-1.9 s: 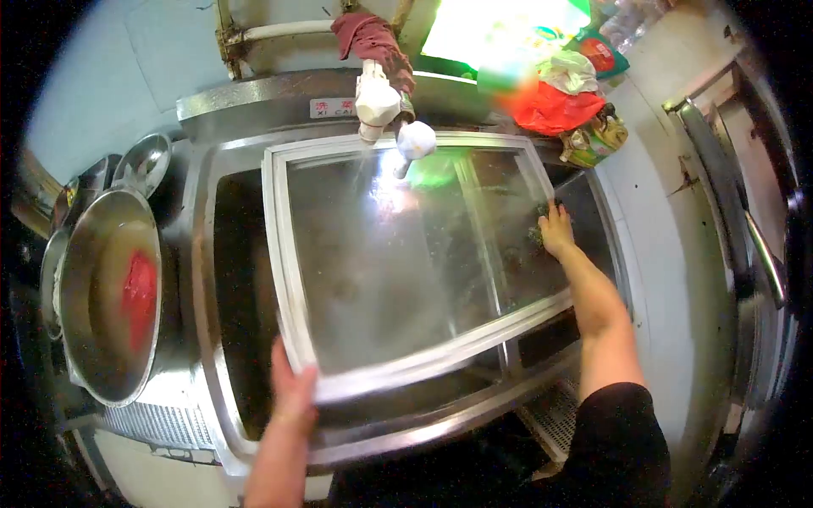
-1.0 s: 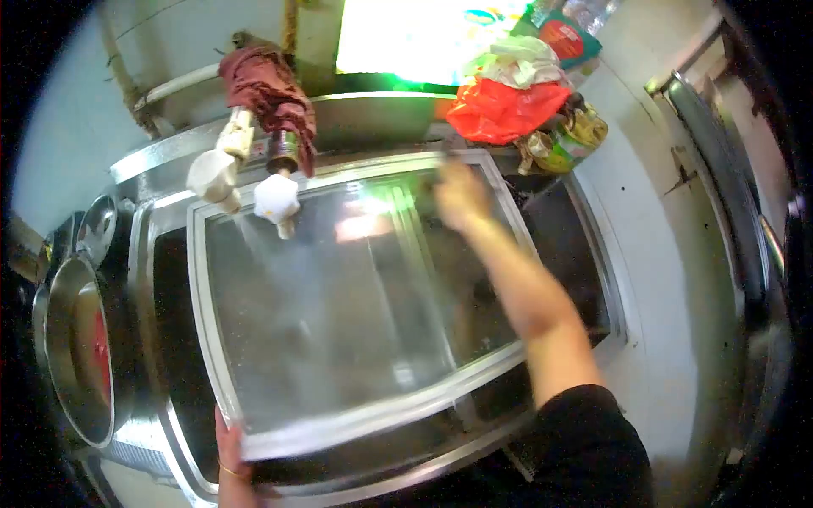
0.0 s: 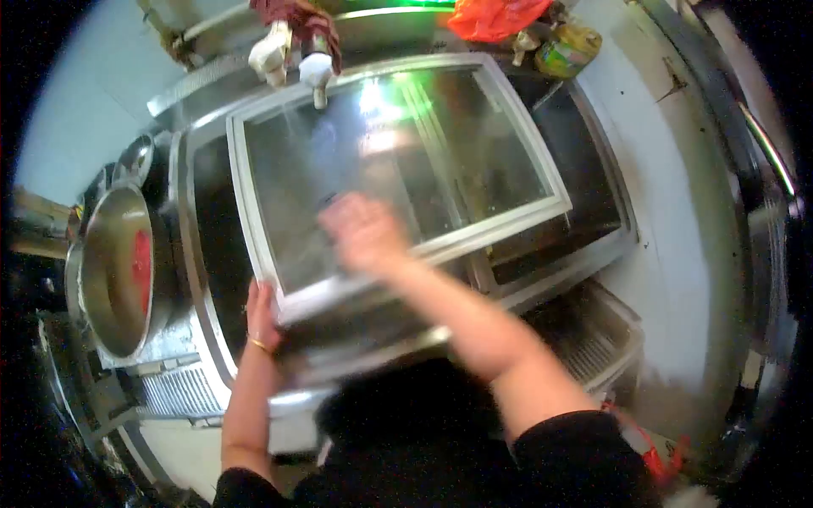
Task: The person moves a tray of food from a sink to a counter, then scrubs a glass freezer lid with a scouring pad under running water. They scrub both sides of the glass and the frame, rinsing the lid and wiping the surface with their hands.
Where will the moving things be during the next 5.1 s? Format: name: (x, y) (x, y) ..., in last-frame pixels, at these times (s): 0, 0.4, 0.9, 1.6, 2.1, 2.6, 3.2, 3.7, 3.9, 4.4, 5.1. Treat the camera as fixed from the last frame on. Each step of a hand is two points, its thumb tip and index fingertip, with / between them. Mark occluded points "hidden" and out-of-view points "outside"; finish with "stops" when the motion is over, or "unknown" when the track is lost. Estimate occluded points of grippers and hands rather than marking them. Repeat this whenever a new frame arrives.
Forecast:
white-framed glass freezer lid: (387, 165) (390, 170) (390, 172) (391, 171) (391, 171) (374, 158) (314, 160) (314, 160) (314, 160) (353, 156) (349, 184)
steel wool scouring pad: (338, 216) (409, 197) (511, 163) (510, 161) (318, 161) (263, 147) (343, 134) (420, 129) (451, 129) stops
cream plastic faucet knob: (267, 55) (267, 55) (267, 55) (267, 55) (290, 56) (305, 61) (264, 56) stops
left hand: (263, 282)/(265, 272) (262, 279)/(264, 273) (254, 280)/(261, 277) (266, 77)/(254, 33) (291, 61)/(275, 46) (254, 215)/(240, 210) (295, 107)/(303, 106) (301, 100)/(311, 94) (256, 150)/(260, 141) (251, 295)/(261, 284) (235, 307)/(251, 291)
right hand: (353, 234)/(341, 216) (409, 220)/(400, 191) (513, 169)/(508, 148) (539, 134)/(500, 124) (308, 172)/(301, 142) (260, 165)/(247, 144) (262, 71)/(258, 44) (257, 77)/(272, 43) (307, 148)/(304, 109) (263, 204)/(252, 168) (255, 281)/(240, 250)

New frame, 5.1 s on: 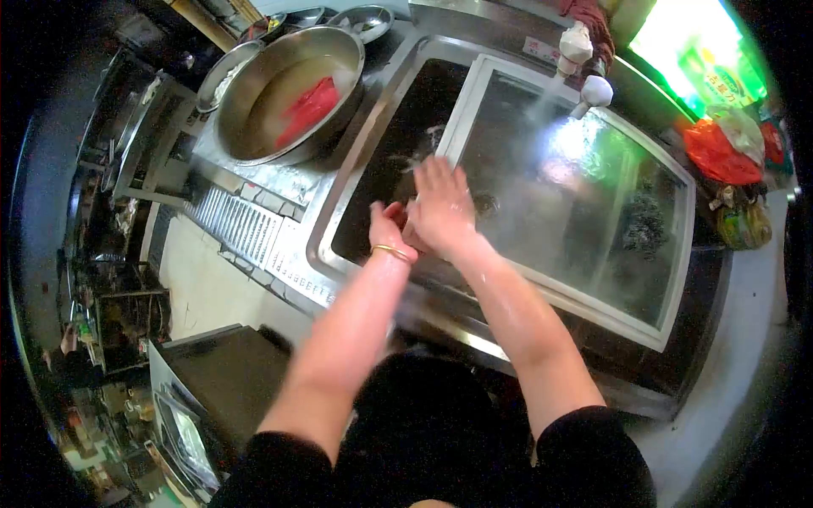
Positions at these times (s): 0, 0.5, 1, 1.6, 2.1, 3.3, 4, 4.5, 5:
white-framed glass freezer lid: (565, 197) (559, 192) (556, 177) (566, 180) (590, 190) (590, 210) (598, 215) (584, 200) (618, 205)
steel wool scouring pad: (643, 221) (643, 221) (643, 221) (643, 221) (626, 217) (483, 152) hidden hidden hidden
left hand: (378, 202)/(402, 202) (429, 190)/(423, 196) (426, 182)/(432, 186) (429, 183)/(429, 187) (427, 184)/(430, 189) (407, 192)/(406, 191) (423, 196)/(413, 189) (424, 178)/(417, 185) (449, 151)/(424, 151)
right hand: (420, 199)/(428, 165) (528, 293)/(546, 240) (524, 283)/(542, 230) (500, 264)/(506, 221) (579, 228)/(598, 193) (494, 161)/(498, 149) (670, 328)/(677, 323) (666, 304)/(669, 312) (668, 302)/(671, 312)

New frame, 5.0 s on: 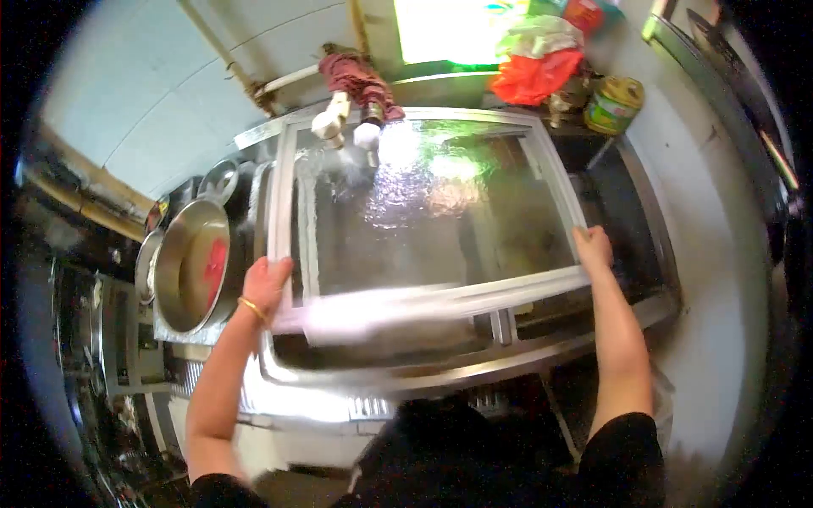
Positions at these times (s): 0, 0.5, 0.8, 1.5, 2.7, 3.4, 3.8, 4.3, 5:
white-framed glass freezer lid: (426, 210) (435, 220) (448, 248) (462, 278) (387, 259) (388, 250) (390, 247) (405, 252) (368, 277)
left hand: (291, 260)/(283, 267) (287, 275)/(286, 285) (283, 311)/(287, 312) (282, 331)/(285, 334) (248, 347)/(251, 341) (248, 349)/(248, 341) (246, 354)/(247, 348) (258, 341)/(258, 335) (258, 336)/(261, 320)
right hand: (576, 230)/(589, 235) (579, 233)/(592, 237) (609, 231)/(608, 241) (599, 259)/(607, 251) (486, 148)/(514, 139) (478, 151)/(483, 142) (474, 146)/(487, 135) (309, 314)/(295, 275) (531, 321)/(513, 310)

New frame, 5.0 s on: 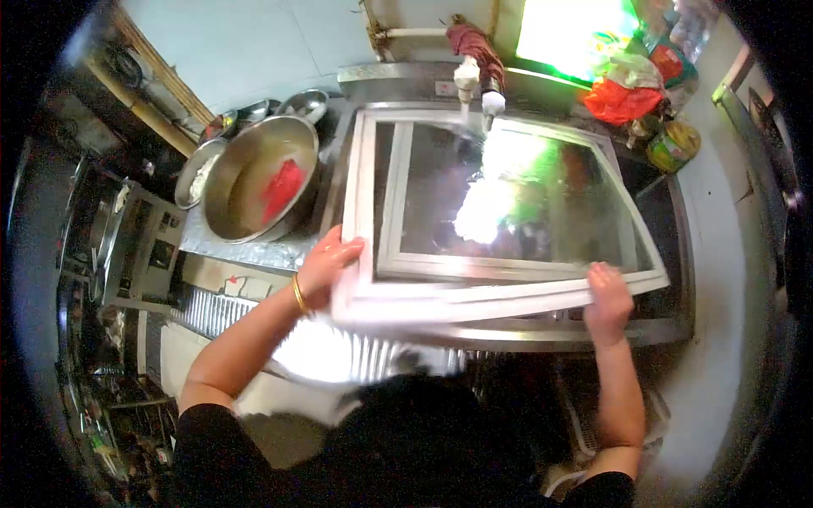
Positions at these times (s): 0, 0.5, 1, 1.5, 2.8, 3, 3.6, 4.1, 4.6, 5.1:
white-framed glass freezer lid: (493, 210) (503, 164) (537, 159) (546, 175) (540, 261) (548, 248) (544, 242) (553, 236) stops
steel wool scouring pad: hidden hidden hidden hidden hidden hidden hidden hidden (669, 197) (652, 7)
left hand: (357, 243)/(359, 230) (242, 124)/(289, 133) (369, 169)/(378, 181) (384, 153)/(391, 168) (398, 278)/(403, 286) (417, 270)/(420, 275) (430, 257)/(418, 254) (476, 118)/(437, 92) (472, 85)/(454, 79) outside
right hand: (602, 287)/(593, 272) (690, 141)/(695, 116) (715, 140)/(724, 113) (710, 272)/(693, 262) (660, 245)/(660, 244) (640, 277)/(643, 269) (636, 283)/(641, 274) (637, 277)/(646, 268) (679, 204)/(673, 190) (663, 6)/(654, 1)

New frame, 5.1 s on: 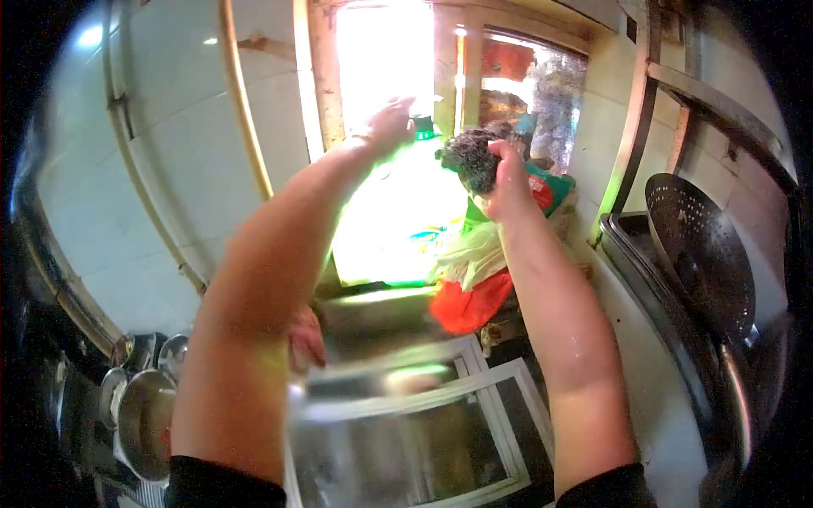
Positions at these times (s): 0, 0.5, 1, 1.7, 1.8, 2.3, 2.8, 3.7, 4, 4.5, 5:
white-framed glass freezer lid: (426, 464) (426, 464) (426, 464) (427, 470) (428, 470) (428, 464) (427, 458) (413, 457) (408, 455) (399, 460) (402, 449)
steel wool scouring pad: (473, 159) (456, 144) (442, 434) (325, 420) (338, 420) (373, 411) (284, 448) (278, 424) (286, 507) outside (273, 478)
left hand: (404, 136)/(408, 108) (427, 133)/(431, 109) (290, 459)/(275, 437) outside outside outside outside outside outside outside outside
right hand: (489, 145)/(475, 145) (472, 140)/(456, 135) (441, 458)/(437, 422) (341, 425)/(343, 411) (354, 420)/(350, 409) (369, 411)/(366, 403) (291, 450)/(283, 440) (284, 435)/(276, 426) (295, 507)/(278, 499) outside (277, 485)/(276, 480)

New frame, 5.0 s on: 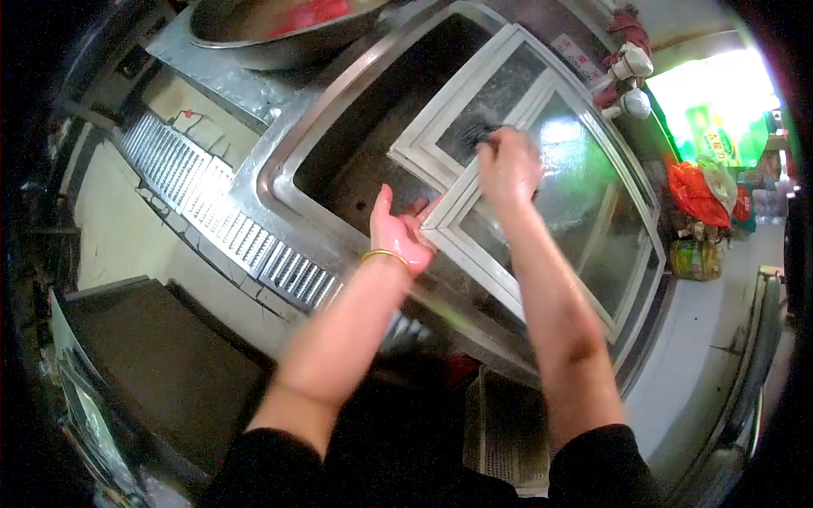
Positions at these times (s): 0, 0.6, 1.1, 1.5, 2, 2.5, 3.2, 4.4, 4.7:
white-framed glass freezer lid: (559, 229) (555, 234) (554, 224) (550, 228) (544, 228) (560, 230) (570, 246) (567, 249) (574, 242)
steel wool scouring pad: (489, 142) (443, 234) (495, 285) (467, 270) (439, 216) (576, 360) (595, 387) (640, 310) (657, 276)
left hand: (383, 186)/(432, 197) (364, 203)/(429, 195) (385, 177)/(430, 194) (393, 160)/(428, 187) (423, 181)/(423, 180) (424, 198)/(419, 185) (426, 198)/(421, 195) (600, 259)/(620, 227) (597, 259)/(618, 226)
right hand: (482, 155)/(488, 149) (452, 249)/(450, 243) (494, 305)/(498, 297) (467, 279)/(461, 252) (454, 244)/(451, 238) (566, 366)/(572, 353) (587, 391)/(592, 383) (637, 320)/(644, 313) (649, 294)/(653, 290)

